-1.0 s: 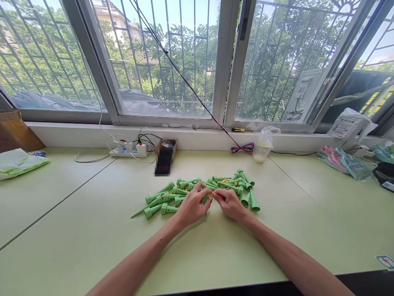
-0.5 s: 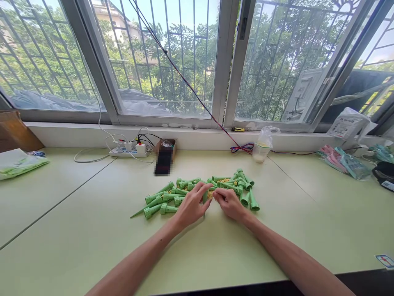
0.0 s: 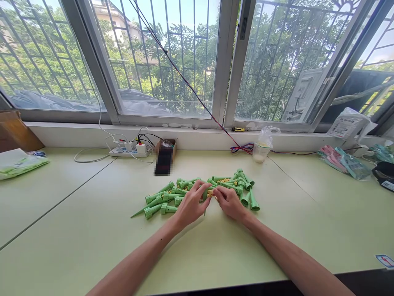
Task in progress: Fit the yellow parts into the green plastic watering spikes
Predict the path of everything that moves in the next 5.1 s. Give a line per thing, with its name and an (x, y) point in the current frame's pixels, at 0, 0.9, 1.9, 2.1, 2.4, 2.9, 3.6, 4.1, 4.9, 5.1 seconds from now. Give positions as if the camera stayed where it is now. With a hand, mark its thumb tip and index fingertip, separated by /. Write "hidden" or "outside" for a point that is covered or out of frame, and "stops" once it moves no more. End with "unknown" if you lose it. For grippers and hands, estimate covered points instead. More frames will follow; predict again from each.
green plastic watering spike: (205, 195) (206, 198) (208, 189) (208, 190) (206, 194) (194, 181) (197, 160) (199, 168) (203, 172) (203, 172)
small yellow valve part: (211, 193) (211, 191) (213, 193) (213, 194) (212, 196) (199, 182) (202, 160) (203, 172) (207, 173) (207, 173)
left hand: (209, 197)/(213, 188) (211, 195)/(213, 187) (207, 192)/(211, 186) (207, 193)/(210, 189) (209, 195)/(209, 195) (199, 182)/(198, 185) (202, 162)/(201, 163) (205, 174)/(201, 174) (204, 186)/(205, 183) (207, 192)/(210, 186)

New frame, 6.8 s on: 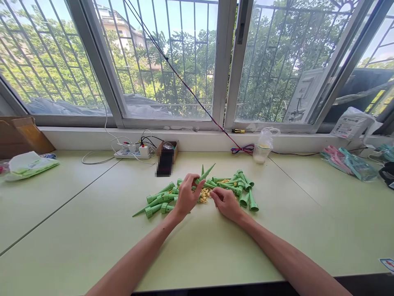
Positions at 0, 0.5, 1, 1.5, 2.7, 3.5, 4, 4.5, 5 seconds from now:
green plastic watering spike: (205, 174) (198, 173) (195, 173) (195, 174) (202, 180) stops
right hand: (211, 192)/(212, 201) (208, 199)/(204, 197) (208, 198)/(204, 197) (216, 192)/(210, 193) (216, 198)/(207, 193) (217, 199)/(209, 197) (214, 200)/(209, 198) (214, 200)/(209, 200) (213, 200)/(212, 203)

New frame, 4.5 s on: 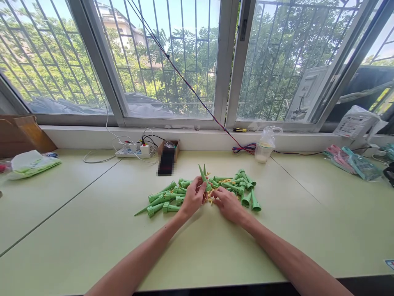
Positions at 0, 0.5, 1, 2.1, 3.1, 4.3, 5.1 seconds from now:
small yellow valve part: hidden hidden (212, 194) (218, 185) (216, 187) stops
left hand: (209, 182)/(209, 180) (209, 182)/(209, 180) (208, 181)/(208, 180) (210, 183)/(211, 182) (214, 188)/(214, 187) stops
right hand: (215, 199)/(210, 199) (215, 199)/(213, 202) (215, 198)/(214, 200) (218, 186)/(220, 185) (219, 186)/(222, 189) (219, 185)/(219, 188) (219, 185)/(217, 188)

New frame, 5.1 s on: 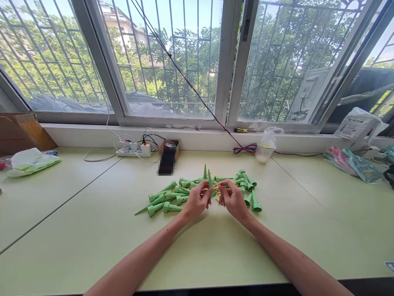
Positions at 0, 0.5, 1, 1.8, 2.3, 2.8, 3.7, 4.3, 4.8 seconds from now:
green plastic watering spike: (211, 183) (210, 183) (211, 184) (212, 185) (214, 188) (215, 190) (216, 194) (215, 191) (212, 188)

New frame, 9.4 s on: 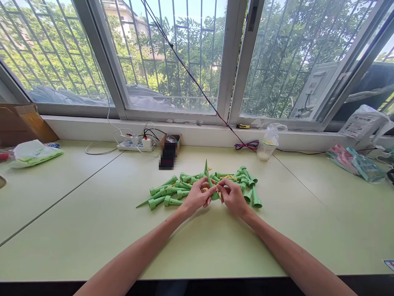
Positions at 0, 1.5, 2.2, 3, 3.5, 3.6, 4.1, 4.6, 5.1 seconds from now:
green plastic watering spike: (212, 187) (215, 189) (211, 187) (211, 188) (217, 190) (218, 192) (216, 190) (212, 189) (213, 189)
left hand: (218, 186)/(216, 185) (217, 191)/(218, 192) (218, 186)/(215, 185) (219, 190)/(216, 188) (215, 193)/(224, 186) (216, 194)/(226, 185) (217, 194)/(225, 186) (220, 186)/(215, 183) (220, 188)/(215, 187)

